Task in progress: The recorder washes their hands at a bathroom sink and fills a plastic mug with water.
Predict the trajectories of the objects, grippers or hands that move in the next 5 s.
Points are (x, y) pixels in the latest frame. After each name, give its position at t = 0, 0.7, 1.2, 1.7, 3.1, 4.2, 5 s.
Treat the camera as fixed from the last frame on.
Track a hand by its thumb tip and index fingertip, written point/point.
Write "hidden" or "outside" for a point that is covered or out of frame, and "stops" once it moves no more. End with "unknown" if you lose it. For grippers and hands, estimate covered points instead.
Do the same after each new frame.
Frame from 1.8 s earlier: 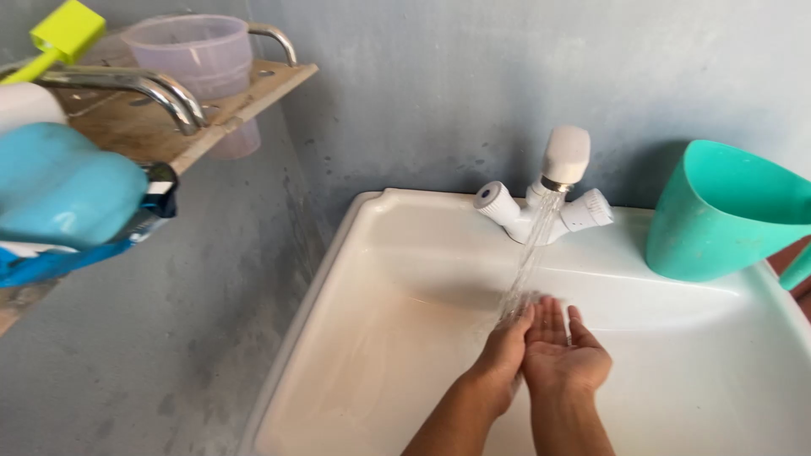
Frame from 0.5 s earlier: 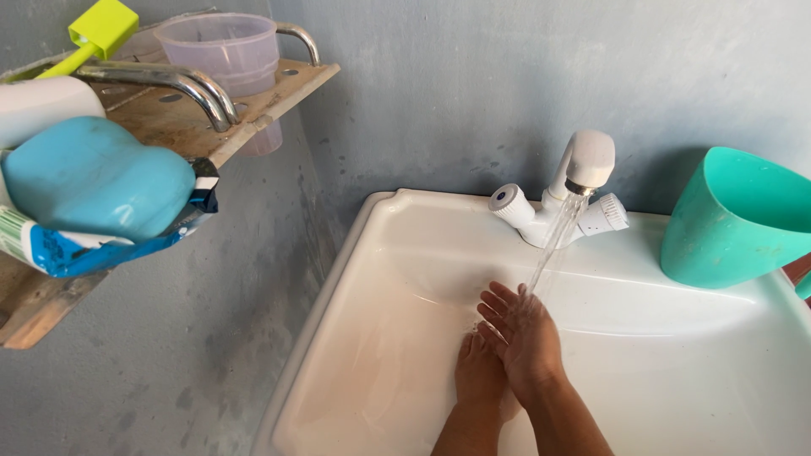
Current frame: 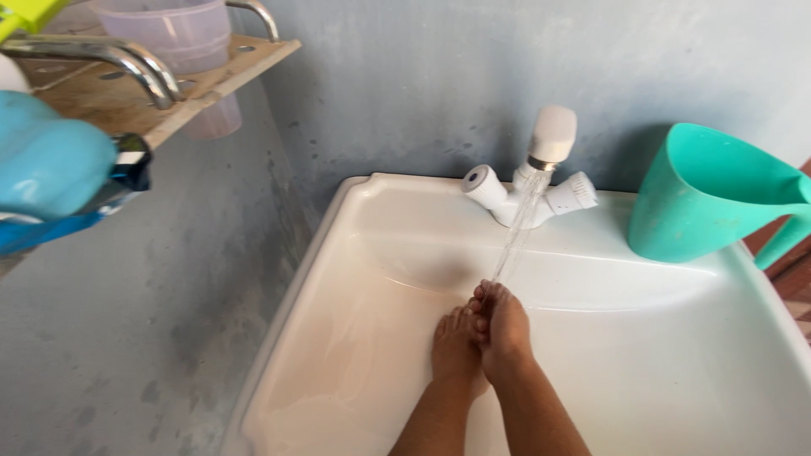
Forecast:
left hand: (491, 344)/(477, 306) (479, 344)/(468, 356) (469, 346)/(451, 314) (482, 343)/(479, 317) outside outside (523, 200)/(548, 197)
right hand: (492, 293)/(479, 297) (487, 287)/(476, 294) (439, 313)/(454, 297) (499, 331)/(527, 313) outside outside (589, 217)/(541, 203)

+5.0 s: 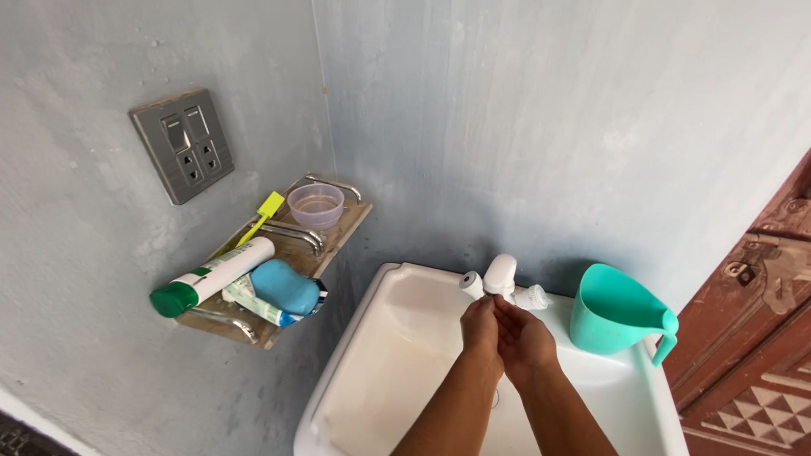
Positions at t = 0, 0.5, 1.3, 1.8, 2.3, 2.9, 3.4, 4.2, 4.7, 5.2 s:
left hand: (488, 298)/(500, 297) (475, 286)/(494, 289) (486, 248)/(503, 260) (472, 292)/(484, 293) (496, 240)/(489, 234) (520, 265)/(510, 257) (501, 251)/(500, 272) (507, 247)/(504, 278) (478, 264)/(507, 277) (474, 308)/(464, 317)
right hand: (515, 310)/(497, 300) (508, 299)/(492, 294) (509, 225)/(498, 236) (509, 291)/(494, 287) (542, 290)/(535, 281) (494, 228)/(492, 221) (507, 289)/(490, 281) (549, 277)/(536, 274) (503, 288)/(484, 286) (483, 326)/(467, 323)

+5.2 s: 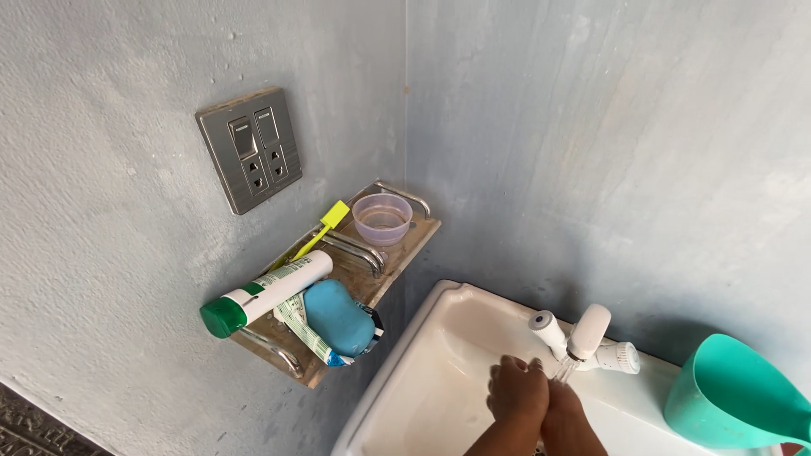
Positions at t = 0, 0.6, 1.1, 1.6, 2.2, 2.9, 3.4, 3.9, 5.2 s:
left hand: (540, 363)/(524, 368) (543, 339)/(553, 354) (546, 360)/(559, 364) (529, 328)/(528, 326) (614, 311)/(599, 298) (578, 311)/(593, 338) (494, 361)/(490, 365) (497, 368)/(496, 372) (537, 355)/(553, 358)
right hand: (542, 373)/(522, 366) (569, 374)/(557, 359) (627, 353)/(615, 337) (559, 308)/(553, 303) (606, 306)/(583, 311) (521, 396)/(538, 380) (561, 361)/(533, 353) (553, 346)/(523, 344) (640, 417)/(616, 396)

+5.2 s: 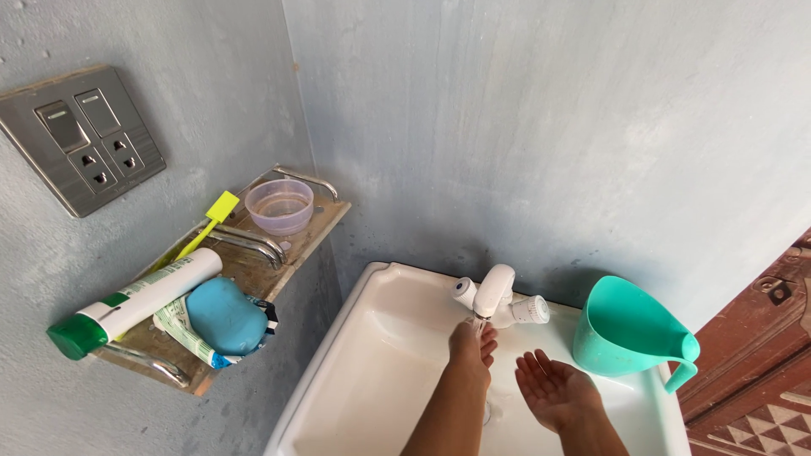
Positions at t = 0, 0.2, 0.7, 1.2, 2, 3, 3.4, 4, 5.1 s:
left hand: (467, 328)/(482, 329) (482, 320)/(504, 324) (466, 307)/(489, 311) (457, 309)/(480, 316) (515, 399)/(512, 403) (434, 330)/(449, 333) (447, 358)/(461, 354) (477, 353)/(486, 357) (450, 308)/(472, 321)
right hand: (556, 369)/(535, 354) (523, 345)/(504, 329) (514, 343)/(496, 320) (499, 349)/(483, 330) (531, 441)/(524, 427) (480, 340)/(470, 326) (483, 339)/(474, 328) (524, 368)/(513, 350) (485, 350)/(476, 331)

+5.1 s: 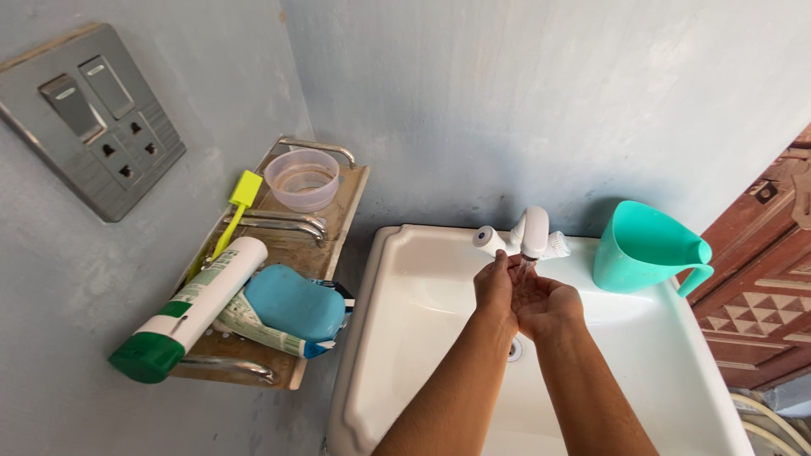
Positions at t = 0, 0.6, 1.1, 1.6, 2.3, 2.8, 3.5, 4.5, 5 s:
left hand: (497, 251)/(522, 259) (524, 283)/(532, 288) (499, 243)/(523, 249) (506, 315)/(530, 329) outside outside (502, 454)/(499, 430) (481, 321)/(503, 318) (488, 317)/(506, 314)
right hand: (539, 284)/(528, 268) (578, 312)/(556, 292) (544, 276)/(532, 263) (548, 356)/(534, 334) outside outside unknown

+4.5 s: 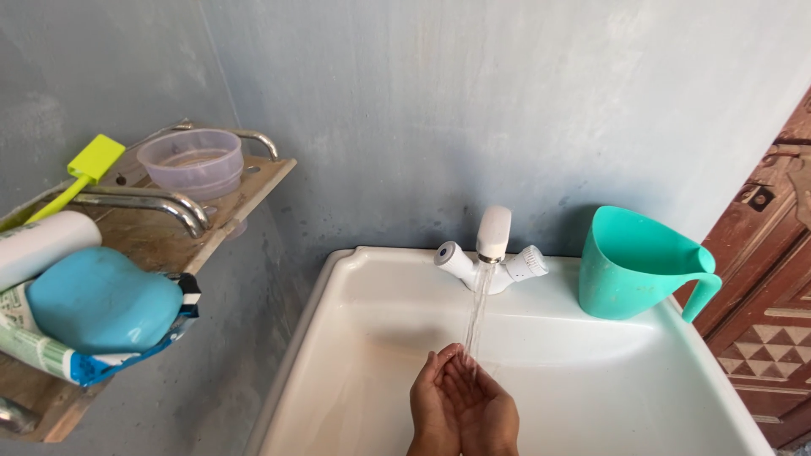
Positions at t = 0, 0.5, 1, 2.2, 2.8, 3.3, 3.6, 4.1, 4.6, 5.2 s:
left hand: (430, 351)/(459, 348) (439, 346)/(464, 342) (440, 346)/(464, 341) (452, 350)/(467, 348) (471, 357)/(481, 362) (484, 348)/(499, 354) (480, 340)/(499, 346) (446, 337)/(441, 335) (438, 341)/(447, 342) (460, 347)/(465, 346)
right hand: (484, 373)/(463, 360) (489, 374)/(470, 355) (490, 375)/(471, 354) (531, 401)/(524, 387) (513, 391)/(499, 381) (523, 401)/(508, 395) (505, 392)/(492, 386) (470, 378)/(455, 379) (452, 339)/(454, 290) (460, 366)/(470, 337)

